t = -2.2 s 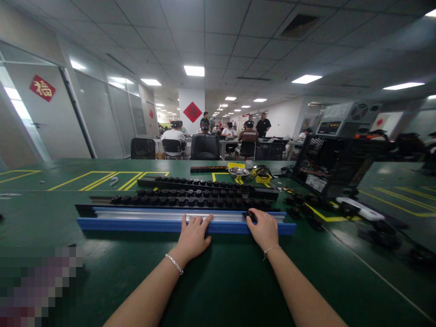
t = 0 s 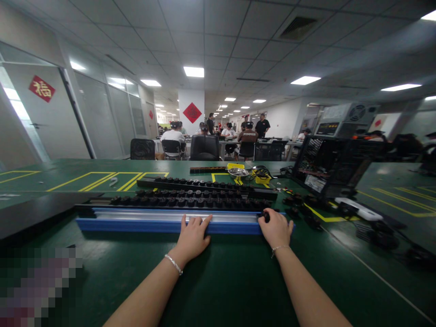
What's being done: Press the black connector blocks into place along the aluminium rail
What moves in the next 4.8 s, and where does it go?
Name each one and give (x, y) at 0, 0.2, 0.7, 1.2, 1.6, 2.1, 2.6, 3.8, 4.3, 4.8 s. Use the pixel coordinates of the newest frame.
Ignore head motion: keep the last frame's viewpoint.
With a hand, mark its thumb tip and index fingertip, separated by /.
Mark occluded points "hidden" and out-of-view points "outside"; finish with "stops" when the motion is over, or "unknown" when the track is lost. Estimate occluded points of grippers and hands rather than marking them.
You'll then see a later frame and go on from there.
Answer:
black connector block: (266, 216) (267, 216) (271, 216) (275, 216) (279, 216) (282, 217) (287, 217) (316, 226) hidden hidden
right hand: (264, 218)/(264, 212) (264, 218)/(264, 212) (269, 218)/(268, 213) (271, 217)/(272, 212) (275, 217)/(276, 212) (278, 217)/(280, 212) (282, 217)/(284, 212) (310, 227)/(314, 222) (300, 214)/(298, 208) (273, 216)/(271, 213)

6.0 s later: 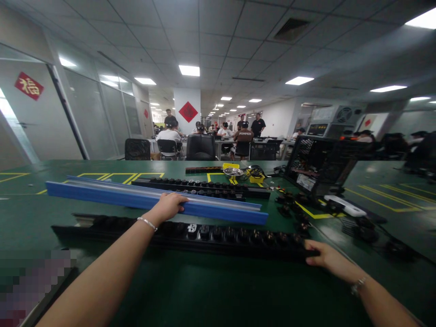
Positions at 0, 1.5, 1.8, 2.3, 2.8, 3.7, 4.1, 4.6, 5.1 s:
blue and silver aluminium rail: (162, 200) (175, 209) stops
long black rail with connector blocks: (174, 235) (159, 228) (156, 228) (157, 226) stops
black connector block: hidden hidden (240, 219) (240, 219) (242, 216) (245, 216) (246, 217) (248, 216) (249, 214)
left hand: (181, 208)/(189, 201) (203, 206)/(205, 203) (210, 224)/(209, 211) (209, 229)/(209, 212) (209, 227)/(209, 210) (206, 228)/(212, 215) (205, 229)/(213, 216) (202, 229)/(213, 220) (201, 229)/(213, 221)
right hand: (306, 260)/(313, 257) (262, 234)/(251, 228) (261, 232)/(245, 222) (245, 220)/(250, 221) (236, 214)/(241, 213) (241, 215)/(243, 208) (241, 215)/(243, 211) (244, 215)/(246, 210) (246, 216)/(247, 209)

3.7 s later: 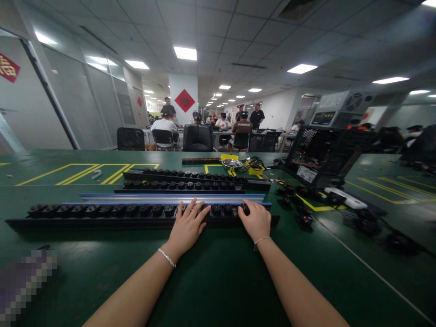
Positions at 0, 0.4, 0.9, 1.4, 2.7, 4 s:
black connector block: (245, 209) (246, 210) (248, 208) (250, 207) (259, 208) (265, 207)
left hand: (204, 222)/(211, 208) (202, 222)/(212, 210) (200, 223)/(212, 214) (199, 223)/(211, 214) (206, 227)/(216, 218) (205, 227)/(216, 218)
right hand: (241, 208)/(244, 201) (241, 208)/(243, 203) (245, 208)/(246, 203) (246, 209)/(248, 202) (255, 209)/(261, 203) (261, 208)/(264, 203)

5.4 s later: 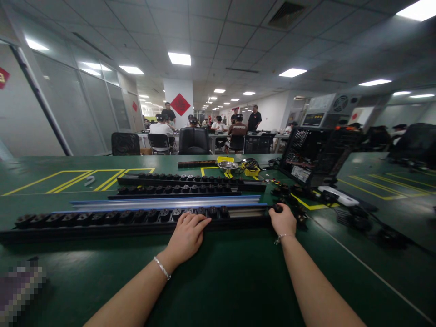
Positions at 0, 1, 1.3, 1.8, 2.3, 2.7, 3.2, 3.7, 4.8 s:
black connector block: (224, 212) (224, 212) (224, 212) (226, 212) (228, 212) (228, 212) (230, 212) (231, 211) (233, 211)
right hand: (273, 209)/(278, 206) (272, 205)/(273, 199) (227, 216)/(228, 210) (222, 214)/(224, 206) (226, 213)/(227, 206) (226, 213)/(226, 207) (228, 213)/(228, 207) (229, 213)/(229, 208) (232, 213)/(232, 207)

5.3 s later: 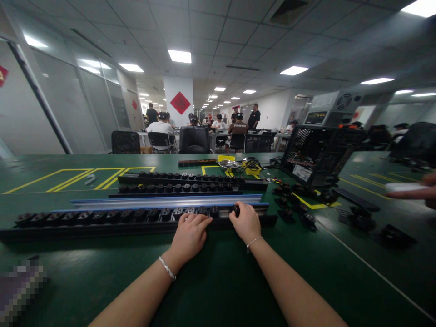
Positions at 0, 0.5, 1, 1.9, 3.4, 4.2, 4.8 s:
black connector block: (237, 210) (240, 209) (243, 209) (247, 208) (254, 209) stops
right hand: (235, 211)/(234, 206) (238, 211)/(237, 206) (241, 211)/(240, 206) (245, 211)/(245, 206) (252, 210)/(252, 206) stops

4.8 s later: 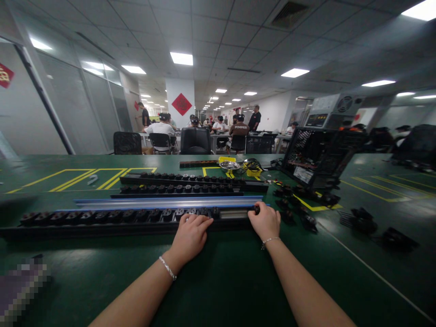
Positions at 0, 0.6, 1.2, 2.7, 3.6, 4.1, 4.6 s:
black connector block: (257, 209) (257, 210) (259, 210) (264, 209) (268, 209) (269, 208) (272, 208)
right hand: (254, 211)/(254, 207) (254, 212)/(254, 207) (255, 211)/(257, 208) (260, 210)/(264, 205) (264, 210)/(266, 203) (265, 209)/(266, 203) (267, 209)/(269, 203)

